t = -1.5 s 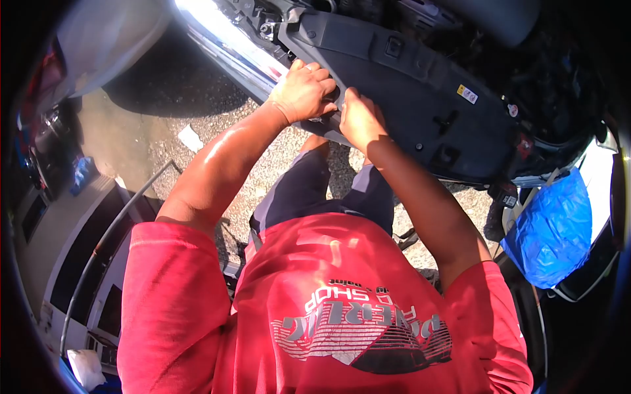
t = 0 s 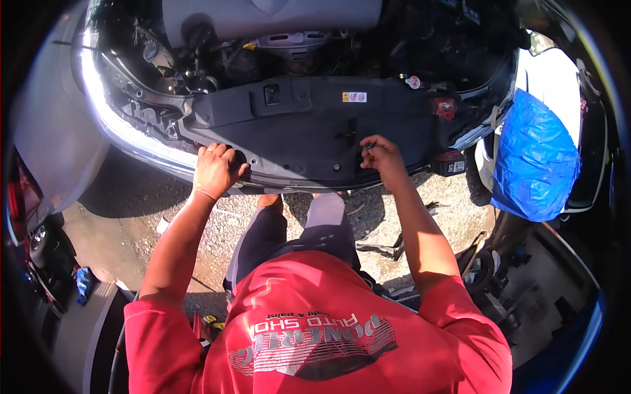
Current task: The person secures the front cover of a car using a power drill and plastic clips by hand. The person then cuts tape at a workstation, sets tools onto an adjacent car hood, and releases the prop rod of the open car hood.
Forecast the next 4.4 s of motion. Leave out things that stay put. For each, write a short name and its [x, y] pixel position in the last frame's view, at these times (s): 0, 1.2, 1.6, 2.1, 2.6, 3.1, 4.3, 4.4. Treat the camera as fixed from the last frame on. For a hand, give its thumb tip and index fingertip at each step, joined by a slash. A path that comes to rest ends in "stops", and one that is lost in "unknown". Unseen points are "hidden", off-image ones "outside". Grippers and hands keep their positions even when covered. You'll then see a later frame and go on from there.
red cordless drill: [445, 110] [445, 110] [445, 110] [450, 111] [394, 173] [348, 195] [391, 192] [394, 192]
long steel screwdriver bit: hidden hidden hidden hidden hidden hidden [278, 151] [315, 146]
left hand: [244, 166]/[231, 159] [240, 181]/[245, 136] [240, 181]/[246, 138] [239, 180]/[245, 138] [238, 177]/[243, 138] [238, 179]/[244, 137] [259, 164]/[266, 155] [296, 158]/[304, 149]
right hand: [371, 149]/[365, 146] [255, 184]/[252, 146] [283, 153]/[293, 120] [437, 131]/[448, 127] [385, 203]/[384, 182] [348, 212]/[349, 197] [386, 215]/[393, 197] [390, 215]/[398, 198]

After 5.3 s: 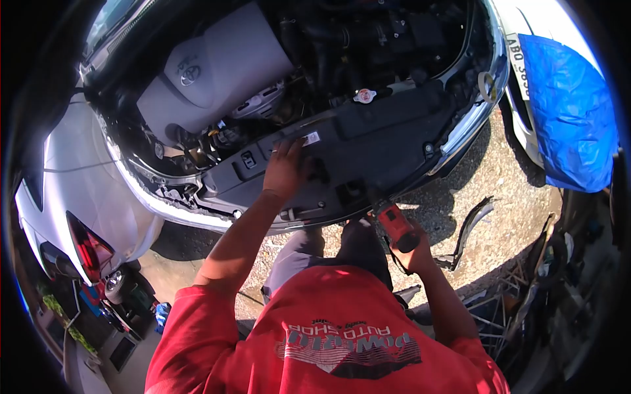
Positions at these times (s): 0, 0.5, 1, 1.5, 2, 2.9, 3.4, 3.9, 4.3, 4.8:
red cordless drill: [395, 225] [393, 232] [382, 230] [331, 244] [278, 272] [265, 271] [264, 272] [268, 271] [334, 250] [304, 256]
gold step drill bit: hidden hidden hidden [300, 185] [263, 218] hidden hidden [252, 211] [309, 190] [283, 210]
long steel screwdriver bit: [306, 210] [306, 210] [306, 210] [306, 210] [306, 210] [306, 210] [306, 210] [306, 210] [301, 213] [238, 226]
left hand: [309, 162]/[301, 145] [307, 127]/[305, 124] [299, 129]/[300, 126] [287, 170]/[293, 170] [258, 204]/[262, 206] [252, 207]/[253, 204] [253, 207]/[253, 207] [262, 205]/[263, 205] [285, 225]/[284, 211] [235, 245]/[233, 232]
right hand: [390, 242]/[396, 231] [380, 250]/[382, 237] [371, 246]/[372, 231] [340, 246]/[337, 228] [306, 276]/[300, 237] [289, 280]/[284, 246] [289, 274]/[281, 236] [297, 273]/[287, 243] [343, 255]/[343, 233] [325, 258]/[318, 237]

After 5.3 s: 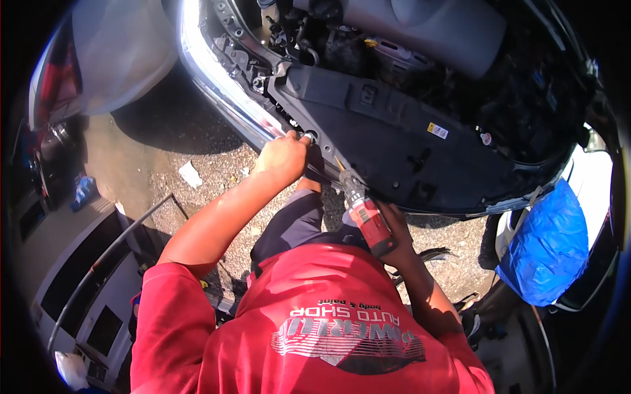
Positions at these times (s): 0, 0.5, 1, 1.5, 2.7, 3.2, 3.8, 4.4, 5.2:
red cordless drill: [370, 223] [350, 207] [339, 195] [330, 190] [336, 182] [337, 183] [336, 180] stops
gold step drill bit: [339, 164] [331, 159] [325, 152] [319, 149] [318, 149] hidden hidden [319, 149] [318, 148]
left hand: [299, 155]/[300, 142] [312, 150]/[302, 140] [309, 150]/[298, 146] stops
right hand: [366, 234]/[374, 201] [351, 223]/[359, 191] [339, 214]/[348, 181] [333, 201]/[344, 182] [339, 199]/[346, 177] [347, 196]/[348, 172] [346, 199]/[345, 170] [342, 195]/[346, 173] [345, 192]/[350, 172]

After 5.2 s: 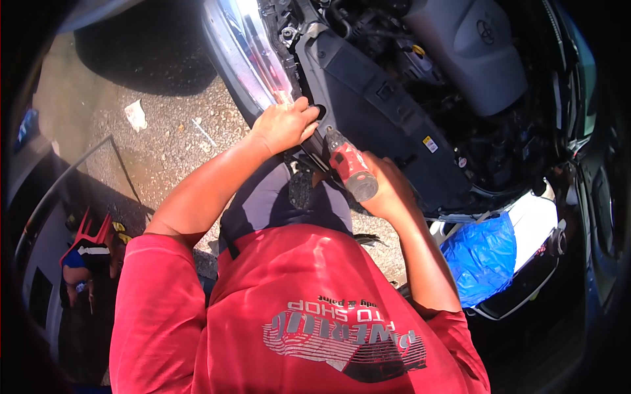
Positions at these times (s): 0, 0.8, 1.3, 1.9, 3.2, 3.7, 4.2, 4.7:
red cordless drill: [350, 166] [347, 163] [353, 168] [370, 187] [376, 187] [383, 188] stops
gold step drill bit: [328, 128] [329, 129] [330, 130] [335, 135] [381, 137] [388, 140] stops
black plastic push clip: hidden hidden hidden hidden hidden [356, 151] [332, 131] hidden
right hand: [352, 183]/[361, 164] [348, 178]/[361, 161] [349, 181]/[361, 164] [367, 193]/[367, 172] [394, 195]/[395, 170] [351, 152]/[361, 142] [332, 134]/[334, 126] [323, 133]/[327, 130]

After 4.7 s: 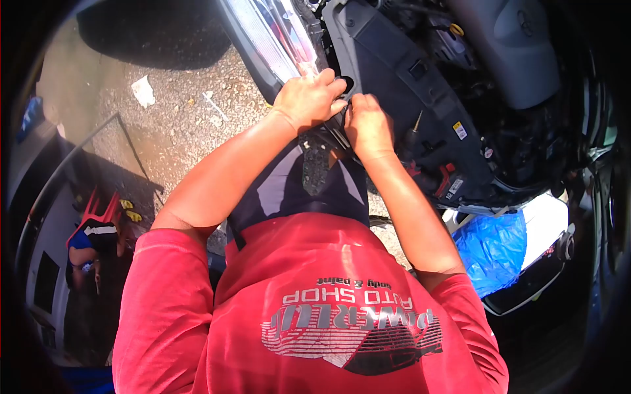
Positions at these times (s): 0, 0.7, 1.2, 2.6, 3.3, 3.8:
red cordless drill: [412, 169] [412, 169] [412, 169] [392, 162] [389, 254] [367, 325]
gold step drill bit: [417, 121] [417, 121] [417, 121] [409, 109] [437, 230] [416, 308]
long steel screwdriver bit: hidden hidden hidden hidden [421, 319] [405, 343]
right hand: [349, 109]/[354, 105] [355, 107]/[369, 99] [363, 125]/[373, 113] [413, 169]/[418, 160] [388, 271]/[406, 269] [372, 331]/[387, 339]

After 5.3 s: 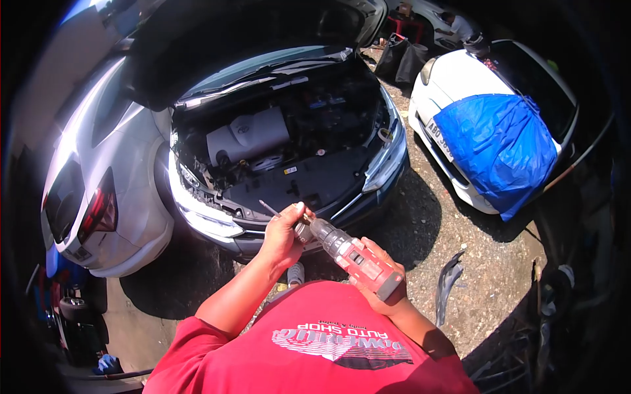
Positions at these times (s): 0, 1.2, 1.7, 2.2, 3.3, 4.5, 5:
red cordless drill: [363, 264] [346, 282] [369, 261] [358, 245] [288, 161] [322, 116] [322, 116]
gold step drill bit: [305, 218] [318, 209] hidden hidden hidden hidden hidden
long steel screwdriver bit: [269, 208] [310, 209] [260, 213] hidden hidden hidden hidden
roll of masking tape: [385, 135] [385, 135] [385, 135] [385, 135] [385, 135] [382, 135] [343, 121]
blue-handled hand tool: hidden hidden hidden hidden hidden [394, 122] [335, 107]
left hand: [299, 203]/[305, 212] [349, 226]/[351, 225] [275, 218]/[280, 216] [248, 279]/[246, 287] [255, 328]/[263, 335] [279, 240]/[283, 247] [302, 170]/[305, 171]
right hand: [352, 278]/[361, 243] [362, 270]/[376, 247] [380, 270]/[387, 232] [376, 269]/[377, 244] [300, 190]/[288, 187] [382, 142]/[384, 127] [347, 127]/[335, 110]

